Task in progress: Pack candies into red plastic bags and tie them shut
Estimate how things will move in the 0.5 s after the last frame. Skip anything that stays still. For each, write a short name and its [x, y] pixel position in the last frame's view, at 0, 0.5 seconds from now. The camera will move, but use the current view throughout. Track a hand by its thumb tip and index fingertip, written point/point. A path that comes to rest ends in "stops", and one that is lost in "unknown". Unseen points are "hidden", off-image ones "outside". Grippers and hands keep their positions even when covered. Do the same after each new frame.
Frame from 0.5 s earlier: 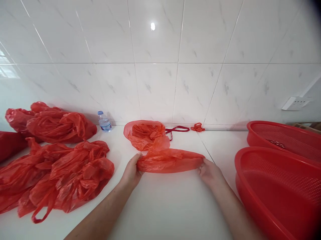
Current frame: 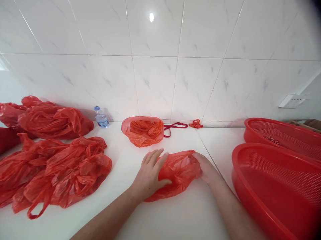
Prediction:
red plastic bag: [173, 175] [164, 171]
left hand: [165, 177]/[167, 157] [151, 164]/[155, 158]
right hand: [190, 154]/[189, 158] [179, 166]/[175, 161]

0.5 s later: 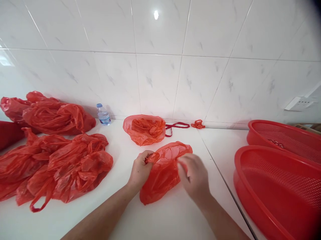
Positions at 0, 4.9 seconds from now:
red plastic bag: [165, 171] [202, 125]
right hand: [180, 166]/[176, 161] [208, 129]/[217, 124]

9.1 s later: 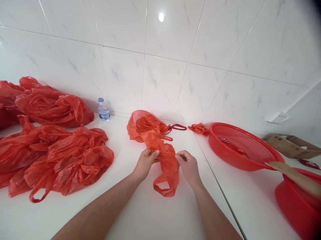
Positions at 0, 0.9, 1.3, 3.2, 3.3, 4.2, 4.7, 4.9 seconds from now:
red plastic bag: [166, 163] [168, 162] [168, 149] hidden [165, 173] [165, 169] [170, 173] [171, 175]
left hand: [160, 150]/[162, 152] [162, 153]/[162, 150] [146, 148]/[144, 146] unknown
right hand: [178, 156]/[177, 159] [177, 157]/[176, 162] [197, 149]/[198, 151] unknown

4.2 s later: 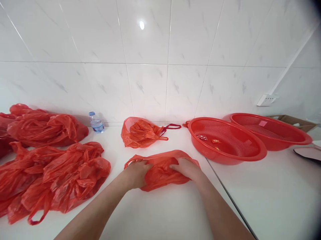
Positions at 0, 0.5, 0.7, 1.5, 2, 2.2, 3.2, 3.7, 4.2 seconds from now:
red plastic bag: [161, 170] [166, 173] [168, 175] [159, 167] [157, 167] [157, 166] [158, 172] [158, 173] [155, 169]
red plastic colander basket: [226, 141] [226, 141] [226, 141] [226, 141] [226, 141] [224, 141] [232, 160] [225, 163] [208, 166]
handful of red and gold candies: [216, 141] [216, 141] [216, 141] [216, 141] [216, 141] [216, 141] hidden hidden [228, 152]
left hand: [145, 183]/[153, 171] [160, 204]/[170, 183] [160, 201]/[171, 188] [156, 167]/[154, 159] [138, 159]/[132, 147] [137, 158]/[132, 152] [137, 156]/[137, 161] [133, 155]/[134, 161] [131, 155]/[133, 159]
right hand: [172, 166]/[171, 163] [173, 158]/[174, 156] [173, 158]/[175, 158] [171, 158]/[168, 150] [212, 148]/[212, 140] [220, 164]/[213, 155] [241, 173]/[235, 167] [220, 162]/[228, 165] [222, 152]/[221, 148]

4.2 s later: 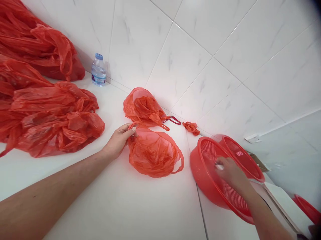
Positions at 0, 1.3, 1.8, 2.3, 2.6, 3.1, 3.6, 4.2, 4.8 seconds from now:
handful of red and gold candies: [219, 166] [147, 143] stops
handful of red patterned candies: hidden hidden hidden [213, 146] [166, 143] [153, 156] stops
left hand: [136, 129]/[136, 133] [137, 132]/[138, 128] [137, 132]/[137, 132] [138, 132]/[138, 130] [138, 132]/[139, 127] [137, 132]/[139, 126] [137, 132]/[139, 126] [137, 133]/[139, 126] [139, 136]/[136, 117]
right hand: [215, 164]/[216, 160] [205, 166]/[203, 167] [208, 167]/[211, 167] [208, 151]/[209, 142] [176, 150]/[174, 132] unknown

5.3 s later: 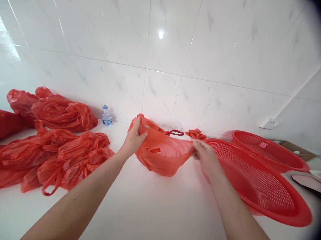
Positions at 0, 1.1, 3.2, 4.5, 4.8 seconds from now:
red plastic bag: [163, 152] [161, 154] [161, 167] stops
right hand: [192, 144]/[192, 150] [172, 143]/[169, 138] [161, 149]/[159, 148] [161, 153]/[161, 153] [164, 153]/[162, 148]

